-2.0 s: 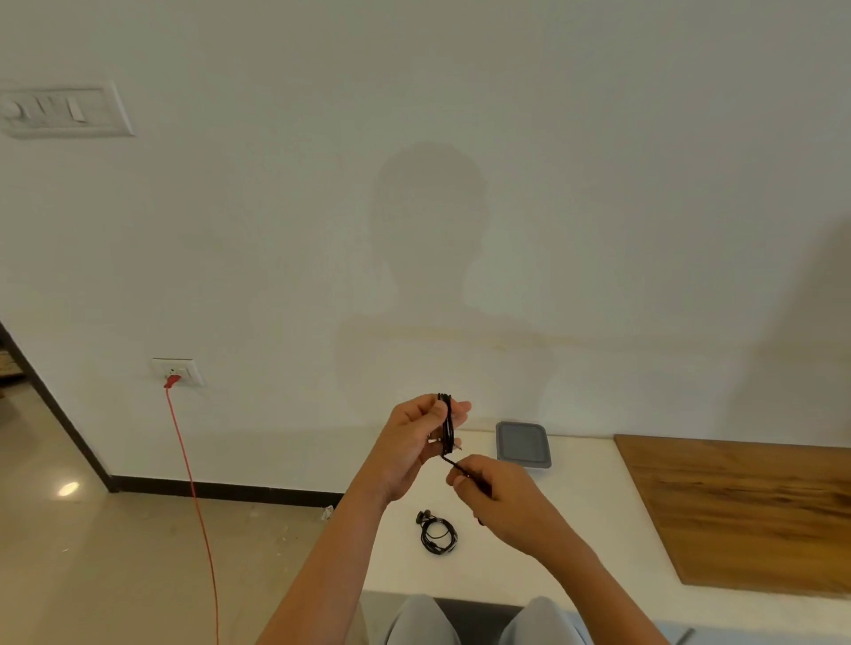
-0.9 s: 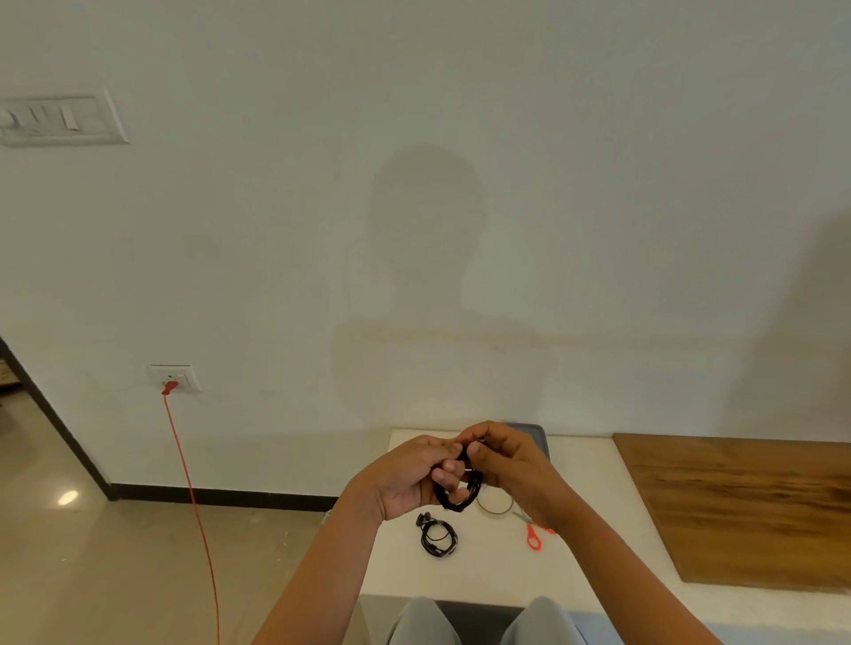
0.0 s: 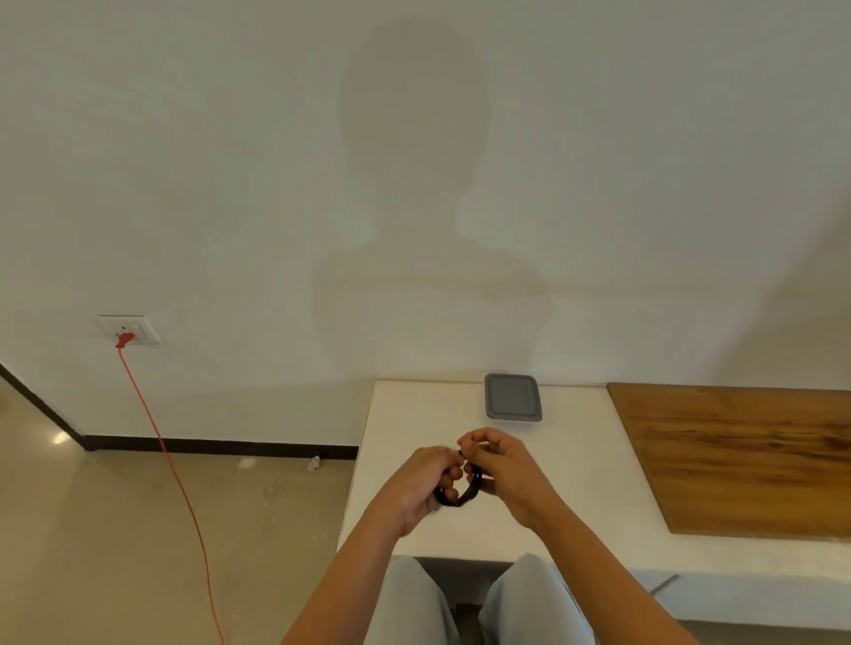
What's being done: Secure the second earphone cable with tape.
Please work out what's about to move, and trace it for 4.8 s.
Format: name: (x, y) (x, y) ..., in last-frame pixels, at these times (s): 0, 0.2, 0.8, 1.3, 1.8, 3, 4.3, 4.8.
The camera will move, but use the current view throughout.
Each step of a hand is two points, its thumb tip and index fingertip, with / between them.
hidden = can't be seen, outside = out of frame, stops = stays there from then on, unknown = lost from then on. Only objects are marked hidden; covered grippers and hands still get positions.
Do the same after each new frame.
black earphone cable: (460, 485) (460, 490) (446, 454) (453, 434) (472, 398) (485, 412) (491, 390) (483, 403)
roll of clear tape: (483, 453) (483, 453) (482, 448) (464, 413) (486, 374) (513, 383) (522, 381) (511, 378)
left hand: (457, 457)/(467, 467) (450, 470)/(461, 475) (433, 448)/(439, 447) (455, 399)/(461, 423) (482, 366)/(494, 370) (501, 365)/(503, 360) (507, 344)/(509, 350) (485, 329)/(509, 346)
right hand: (462, 444)/(456, 448) (461, 452)/(454, 454) (472, 463)/(480, 457) (473, 415)/(467, 414) (497, 398)/(483, 379) (527, 408)/(500, 396) (529, 394)/(514, 402) (532, 413)/(511, 399)

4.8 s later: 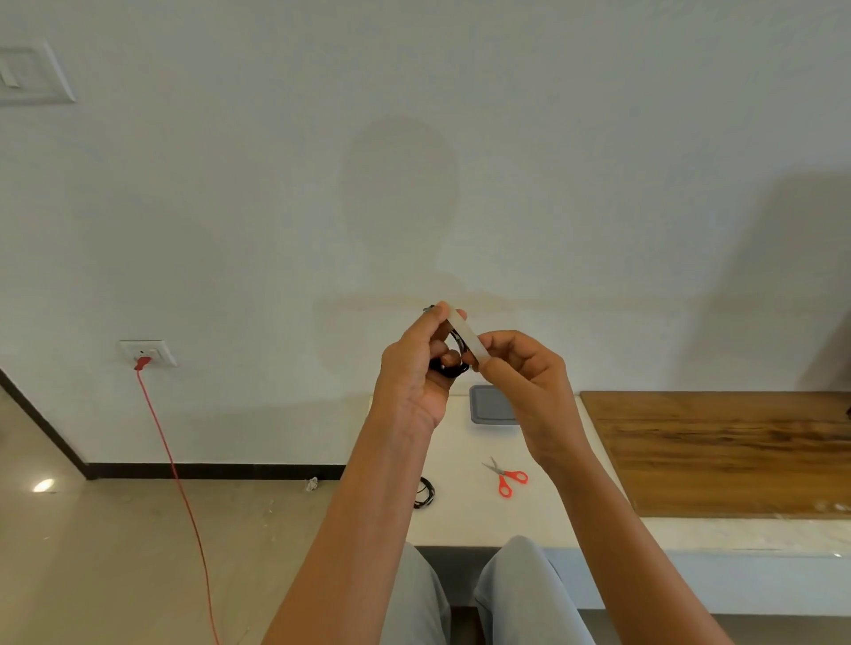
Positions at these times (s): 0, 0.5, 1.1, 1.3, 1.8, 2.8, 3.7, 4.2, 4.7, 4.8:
black earphone cable: (449, 358) (450, 355) (450, 360) (451, 364) (448, 361) (434, 349) (430, 350) (425, 353) (419, 352) (418, 351)
roll of clear tape: (465, 336) (469, 335) (468, 329) (468, 329) (457, 326) (467, 343) (463, 345) (451, 356) (444, 358) (443, 359)
left hand: (448, 308)/(465, 318) (461, 310)/(466, 318) (451, 299)/(466, 314) (449, 299)/(465, 314) (442, 302)/(459, 314) (462, 322)/(432, 345) (461, 324)/(439, 344) (451, 329)/(421, 355) stops
right hand: (481, 360)/(466, 349) (478, 351)/(462, 333) (480, 352)/(466, 334) (481, 352)/(468, 330) (473, 347)/(458, 329) (471, 341)/(459, 325) (471, 353)/(457, 329) (470, 360)/(464, 347) (458, 360)/(468, 369) (458, 362)/(465, 368)

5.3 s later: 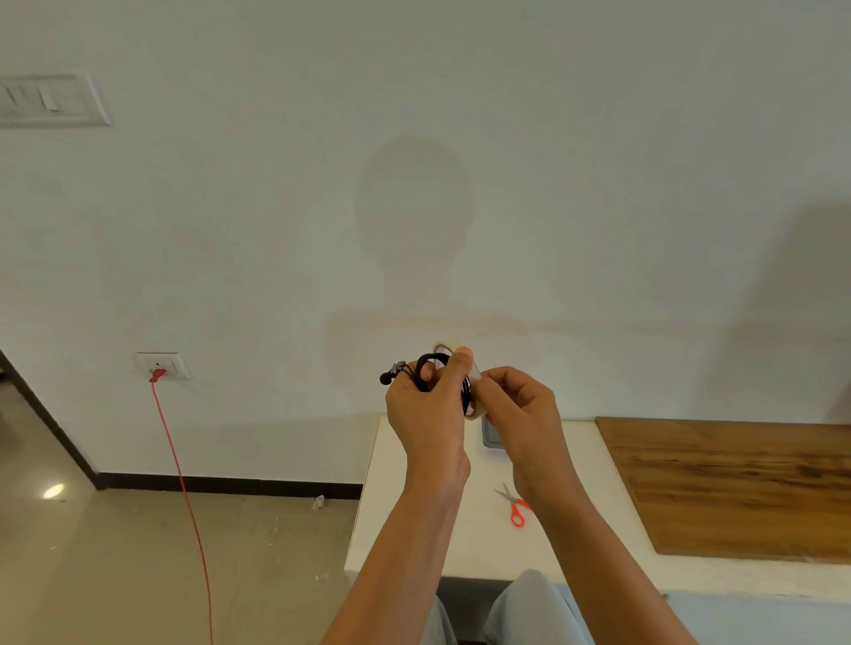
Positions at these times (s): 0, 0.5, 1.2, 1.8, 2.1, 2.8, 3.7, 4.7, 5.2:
black earphone cable: (437, 375) (438, 379) (434, 379) (427, 372) (429, 377) (429, 436) (444, 456) (475, 451) (479, 435)
roll of clear tape: (465, 380) (473, 388) (466, 386) (459, 381) (457, 385) (475, 476) (479, 510) (467, 504) (454, 472)
left hand: (468, 350)/(448, 378) (467, 358)/(448, 386) (464, 358)/(442, 388) (456, 351)/(431, 382) (456, 356)/(431, 383) (440, 396)/(436, 434) (462, 444)/(463, 459) (498, 465)/(494, 465) (483, 444)/(486, 441)
right hand: (475, 381)/(467, 391) (485, 400)/(468, 404) (474, 391)/(461, 402) (479, 392)/(472, 380) (475, 390)/(476, 390) (479, 436)/(488, 435) (478, 458)/(475, 451) (481, 433)/(485, 434) (479, 417)/(484, 418)

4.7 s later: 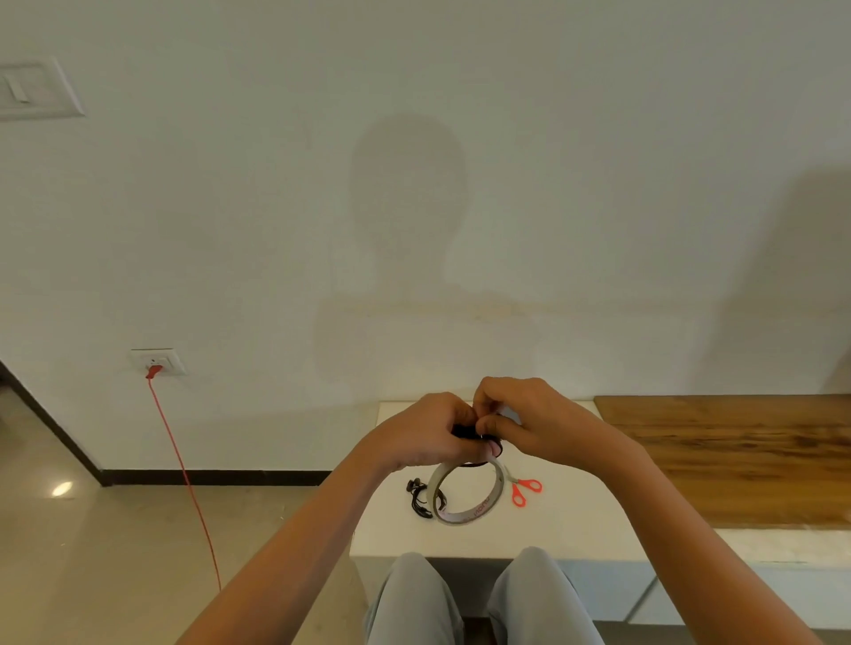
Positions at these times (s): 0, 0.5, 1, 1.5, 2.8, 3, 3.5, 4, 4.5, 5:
black earphone cable: (472, 436) (476, 420) (468, 436) (469, 453) (473, 450) (467, 445) (460, 446) (460, 449) (461, 472) (460, 470)
roll of clear tape: (465, 488) (451, 457) (462, 485) (477, 500) (481, 487) (484, 478) (487, 486) (484, 513) (483, 538) (476, 529)
left hand: (496, 449)/(491, 449) (480, 429)/(483, 426) (486, 446)/(483, 450) (490, 461)/(467, 461) (471, 429)/(469, 450) (459, 426)/(463, 448) (440, 428)/(454, 434) (450, 439)/(455, 445) (458, 474)/(459, 475) (458, 472)/(460, 469)
right hand: (478, 418)/(481, 418) (475, 402)/(480, 402) (468, 410)/(469, 419) (472, 416)/(469, 429) (477, 428)/(471, 409) (487, 448)/(490, 430) (484, 492)/(483, 485) (480, 510)/(480, 494) (487, 530)/(495, 517) (481, 524)/(495, 510)

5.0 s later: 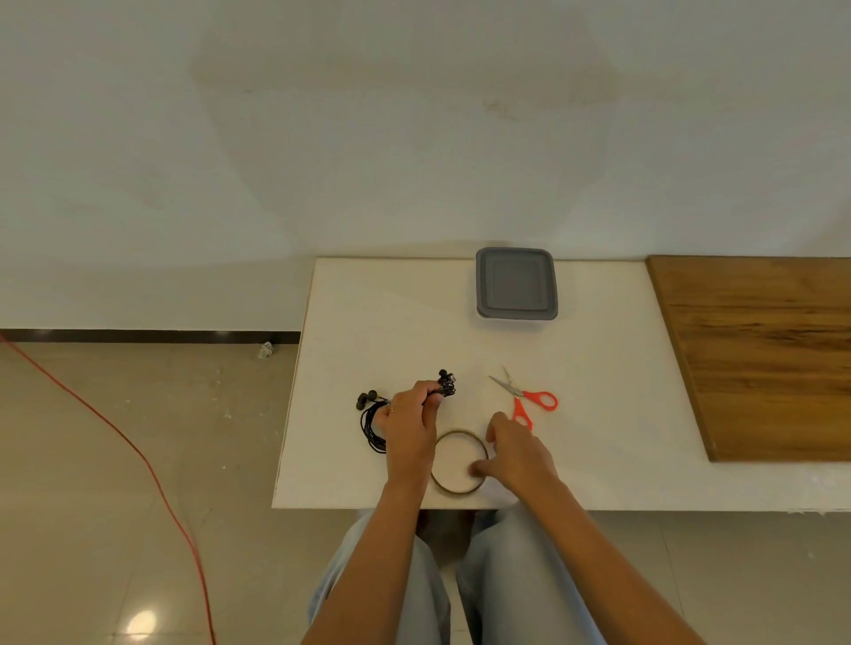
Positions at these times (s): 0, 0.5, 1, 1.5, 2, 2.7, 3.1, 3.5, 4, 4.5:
black earphone cable: (440, 388) (446, 393) (444, 387) (440, 387) (441, 388) (442, 388) (426, 383) (428, 367) (481, 387) outside
orange-handled scissors: (524, 398) (505, 411) (499, 425) (499, 424) (479, 429) (469, 415) (482, 420) (485, 411) (497, 428) (497, 428)
left hand: (437, 392)/(440, 385) (440, 391)/(443, 385) (436, 391)/(442, 384) (433, 390)/(435, 382) (431, 388)/(438, 380) (429, 387)/(434, 379) (416, 373)/(422, 371) (405, 347)/(416, 350) (459, 338)/(475, 334) (627, 581)/(664, 620)
right hand: (466, 462)/(488, 438) (513, 417)/(515, 404) (508, 424)/(508, 417) (503, 443)/(511, 438) (481, 449)/(473, 421) (485, 421)/(467, 407) (494, 417)/(493, 411) (495, 380)/(494, 387) (487, 375)/(483, 382) (634, 586)/outside

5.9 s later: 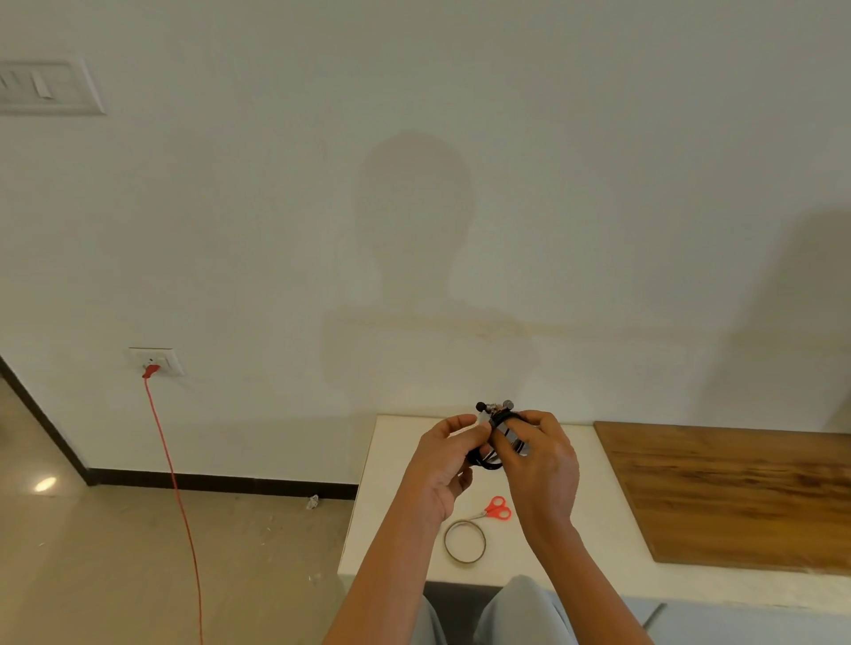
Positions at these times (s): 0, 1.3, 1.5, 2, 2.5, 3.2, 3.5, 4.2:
black earphone cable: (495, 438) (492, 451) (490, 449) (494, 445) (490, 441) (487, 443) (484, 454) (483, 456)
left hand: (489, 426)/(478, 420) (482, 423)/(480, 408) (477, 422)/(478, 407) (474, 424)/(489, 427) (482, 435)/(484, 431) (476, 401)/(492, 440) (481, 416)/(491, 448) (478, 433)/(486, 436)
right hand: (491, 433)/(499, 422) (487, 427)/(482, 416) (492, 427)/(480, 421) (491, 414)/(477, 420) (493, 435)/(482, 422) (493, 425)/(486, 414) (490, 443)/(481, 424) (486, 438)/(489, 421)

